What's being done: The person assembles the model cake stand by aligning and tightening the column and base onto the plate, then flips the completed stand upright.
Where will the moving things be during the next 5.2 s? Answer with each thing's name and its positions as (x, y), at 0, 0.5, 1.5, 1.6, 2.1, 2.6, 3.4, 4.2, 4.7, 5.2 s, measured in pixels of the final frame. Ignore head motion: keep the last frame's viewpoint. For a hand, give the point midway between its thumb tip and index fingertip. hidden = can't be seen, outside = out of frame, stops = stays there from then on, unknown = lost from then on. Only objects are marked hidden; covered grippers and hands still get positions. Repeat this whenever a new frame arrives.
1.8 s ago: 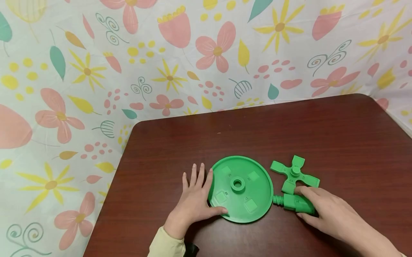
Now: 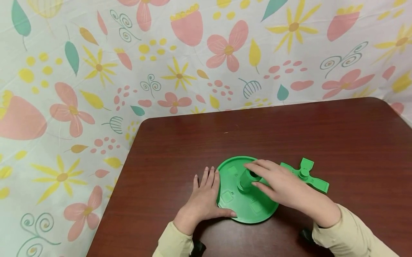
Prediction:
right hand: (255, 176) (247, 177) (247, 175) (246, 174) (246, 173) (245, 176) (246, 168) (245, 175) stops

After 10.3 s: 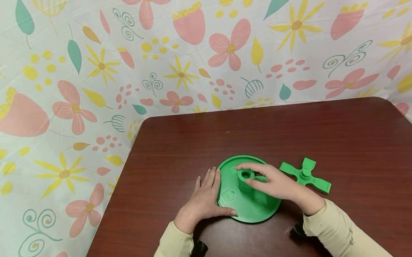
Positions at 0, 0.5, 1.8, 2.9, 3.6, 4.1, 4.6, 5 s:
right hand: (247, 175) (247, 176) (246, 175) (247, 172) (248, 176) (248, 176) (265, 172) (316, 175)

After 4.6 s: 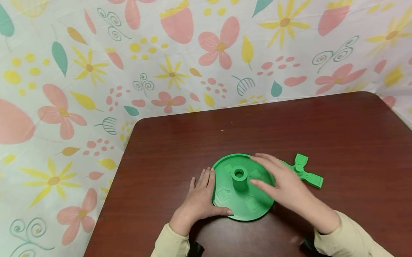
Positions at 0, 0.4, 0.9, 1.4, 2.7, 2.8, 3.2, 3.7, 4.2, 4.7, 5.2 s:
green cross-shaped base: (299, 171) (299, 171) (298, 172) (301, 166) (242, 162) (239, 162) (236, 167) (234, 168) (239, 171) stops
right hand: (258, 170) (307, 171) (322, 183) (326, 169) (245, 175) (241, 178) (235, 188) (232, 183) (254, 151) (263, 161) (267, 184)

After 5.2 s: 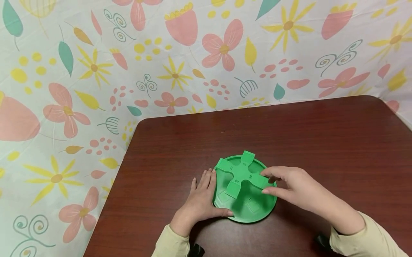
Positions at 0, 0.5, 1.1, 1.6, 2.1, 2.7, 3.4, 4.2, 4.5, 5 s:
right hand: (268, 186) (263, 188) (264, 159) (270, 173) (266, 191) (268, 174) (266, 166) (262, 195) (262, 190) (264, 158)

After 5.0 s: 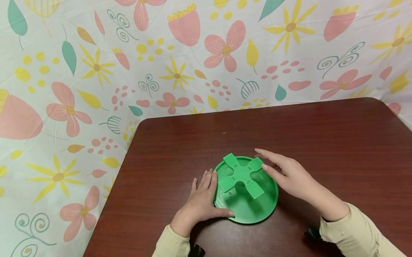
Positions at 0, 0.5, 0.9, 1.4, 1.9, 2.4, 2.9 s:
green cross-shaped base: (242, 173) (241, 174) (242, 173) (242, 174) (243, 173) (242, 173) (242, 161)
right hand: (266, 159) (270, 175) (269, 181) (269, 183) (272, 180) (276, 190) (278, 188)

